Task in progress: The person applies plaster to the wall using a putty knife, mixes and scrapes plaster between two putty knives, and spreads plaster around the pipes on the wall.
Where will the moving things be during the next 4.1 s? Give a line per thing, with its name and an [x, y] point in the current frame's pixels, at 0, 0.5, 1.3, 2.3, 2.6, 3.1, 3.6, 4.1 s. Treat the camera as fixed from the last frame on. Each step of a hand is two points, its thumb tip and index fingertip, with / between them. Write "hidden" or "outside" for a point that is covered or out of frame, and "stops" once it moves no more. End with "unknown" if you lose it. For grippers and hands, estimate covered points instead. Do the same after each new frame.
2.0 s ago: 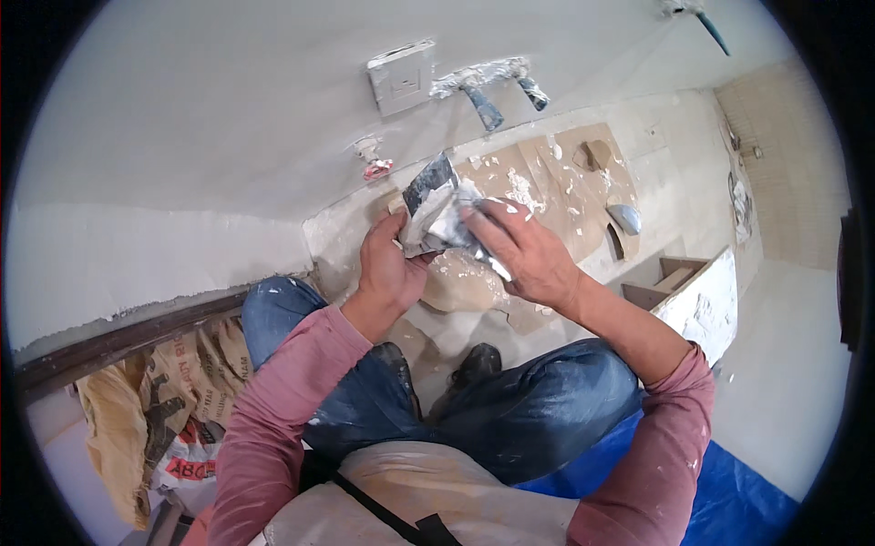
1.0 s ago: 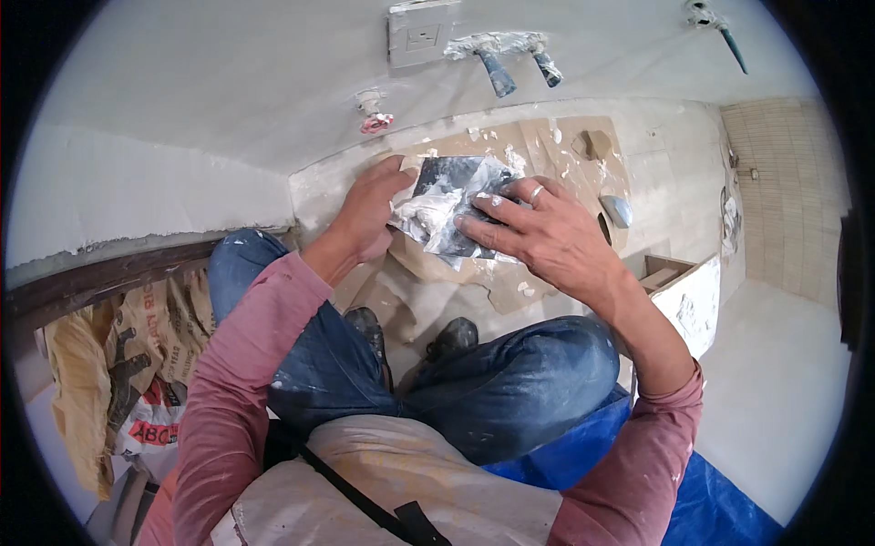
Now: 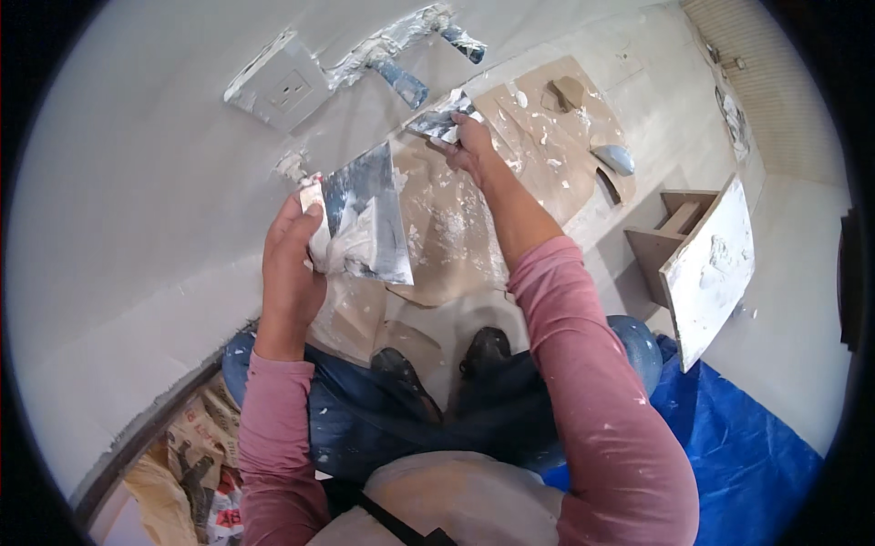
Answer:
plaster-smeared metal putty knife: [444, 120] [440, 112] [443, 106] [443, 110] [445, 88] [423, 103] [434, 101] [404, 129]
right hand: [451, 113]/[447, 113] [447, 103]/[443, 99] [446, 108]/[453, 105] [448, 108]/[448, 113] [438, 92]/[443, 95] [415, 113]/[425, 107] [425, 99]/[424, 102] [401, 123]/[413, 107]

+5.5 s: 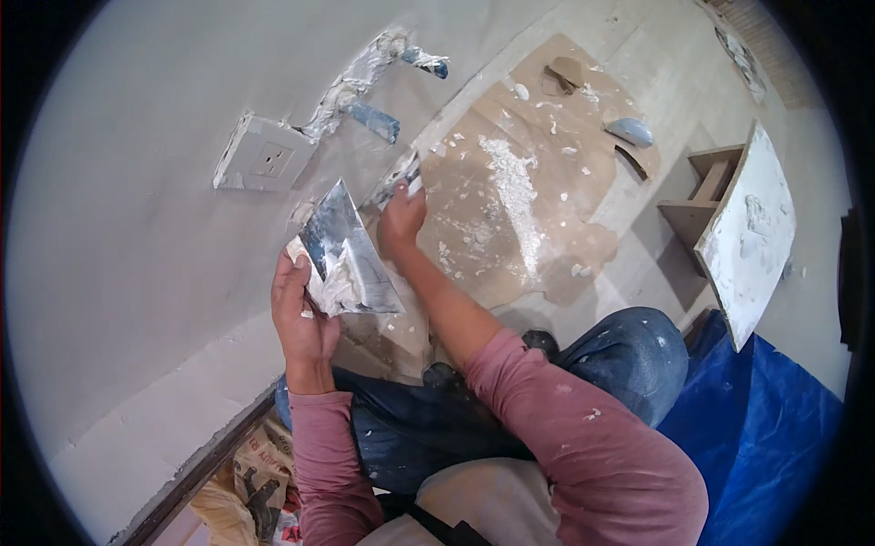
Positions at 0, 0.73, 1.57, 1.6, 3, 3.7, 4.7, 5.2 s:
plaster-smeared metal putty knife: [398, 183] [346, 184] [350, 180] [351, 184] [408, 168] [359, 157] [406, 99] [402, 131]
right hand: [403, 179]/[410, 180] [352, 195]/[365, 173] [345, 194]/[353, 173] [354, 195]/[363, 176] [407, 166]/[413, 167] [353, 169]/[371, 138] [395, 126]/[377, 109] [419, 155]/[393, 132]

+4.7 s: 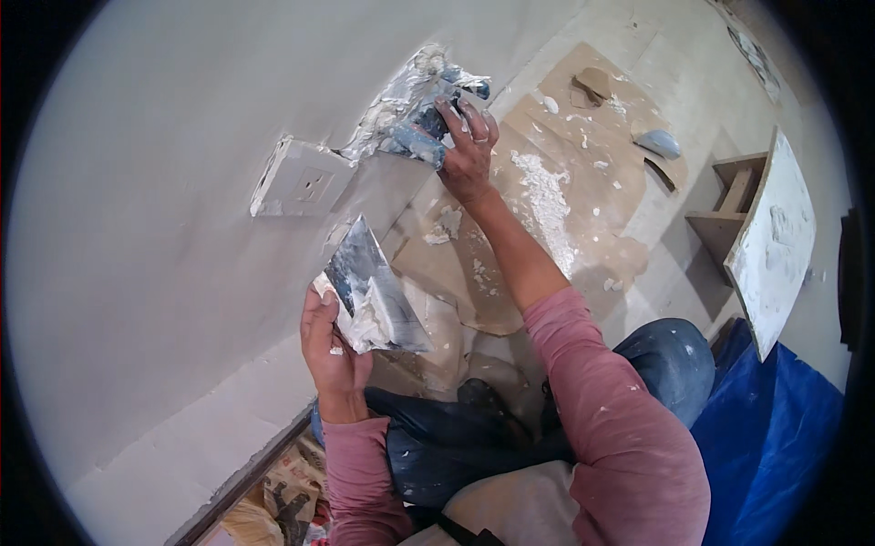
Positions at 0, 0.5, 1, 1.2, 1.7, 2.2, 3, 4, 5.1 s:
wide metal putty knife loaded with plaster: [369, 292] [370, 286] [364, 290] [365, 288] [362, 283] [362, 281] [377, 267] [603, 197] hidden
plaster-smeared metal putty knife: [437, 117] [432, 149] [455, 106] [410, 168] [447, 130] [419, 202] [442, 199] [740, 211] [614, 249]
left hand: [328, 295]/[337, 264] [330, 287]/[341, 258] [325, 298]/[333, 263] [326, 292]/[336, 256] [319, 293]/[329, 259] [322, 292]/[329, 256] [340, 273]/[349, 244] [500, 199]/[519, 152] [566, 176]/[576, 187]
right hand: [426, 145]/[408, 128] [450, 173]/[424, 150] [448, 130]/[459, 91] [411, 176]/[421, 135] [443, 154]/[448, 119] [416, 209]/[412, 179] [448, 212]/[452, 190] [747, 226]/[742, 188] [628, 234]/[608, 216]

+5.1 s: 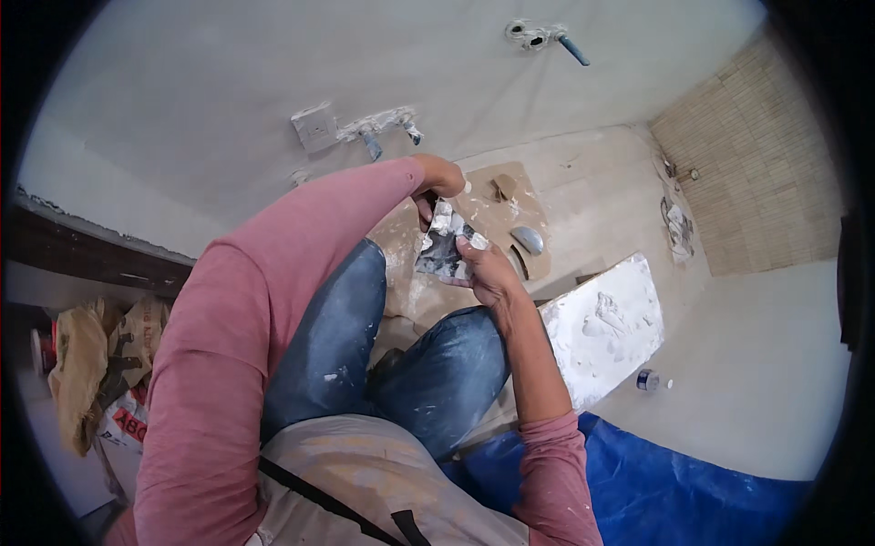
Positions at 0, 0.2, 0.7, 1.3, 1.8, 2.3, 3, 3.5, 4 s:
wide metal putty knife loaded with plaster: hidden hidden [381, 193] [325, 195] [305, 253] [280, 226] [289, 224] [301, 209] [302, 245]
plaster-smeared metal putty knife: [448, 248] [444, 248] [442, 222] [385, 253] [321, 264] [375, 266] [387, 279] [319, 253] [321, 256]
left hand: [438, 198]/[442, 210] [431, 196]/[434, 209] [373, 178]/[378, 186] [292, 181]/[312, 171] [282, 218]/[299, 212] [254, 205]/[271, 194] [256, 200]/[279, 189] [263, 201]/[274, 190] [278, 209]/[284, 208]
right hand: [458, 237]/[454, 232] [454, 238]/[445, 232] [460, 220]/[445, 206] [397, 260]/[381, 221] [370, 290]/[302, 278] [382, 285]/[347, 264] [392, 273]/[397, 232] [317, 280]/[324, 244] [366, 285]/[305, 267]

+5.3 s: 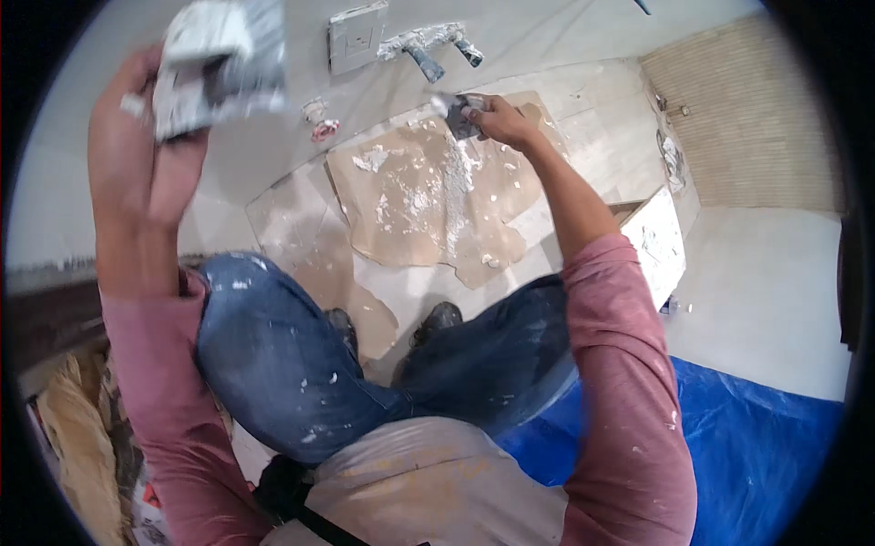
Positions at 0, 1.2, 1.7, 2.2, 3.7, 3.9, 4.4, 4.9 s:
wide metal putty knife loaded with plaster: [221, 66] [302, 124] [290, 124] [288, 124] [292, 125] [285, 125] stops
plaster-smeared metal putty knife: [462, 115] [407, 99] [460, 60] [463, 68] [460, 86] [456, 60] [423, 76] [455, 83]
left hand: [154, 54]/[194, 28] [255, 98]/[281, 92] [250, 103]/[275, 90] stops
right hand: [460, 116]/[455, 107] [406, 107]/[423, 78] [451, 82]/[467, 56] [456, 89]/[472, 63] [445, 99]/[460, 74] [451, 80]/[464, 59] [416, 100]/[430, 73] [449, 90]/[463, 73]

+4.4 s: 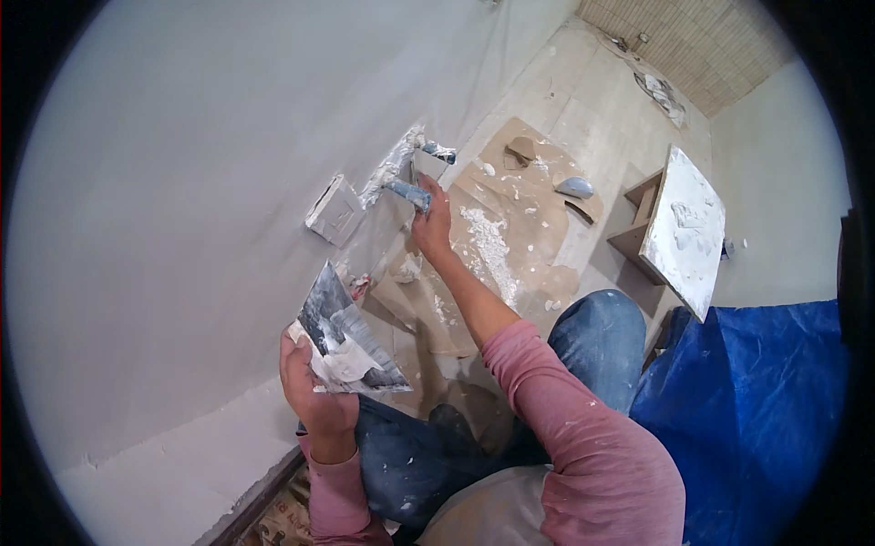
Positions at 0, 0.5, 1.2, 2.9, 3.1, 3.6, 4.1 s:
plaster-smeared metal putty knife: [416, 182] [446, 170] [445, 187] [415, 238] [440, 184] [386, 255] [400, 245]
right hand: [422, 206]/[420, 176] [444, 180]/[447, 156] [443, 202]/[445, 174] [415, 248]/[414, 220] [437, 200]/[441, 176] [395, 268]/[388, 242] [401, 233]/[399, 232]

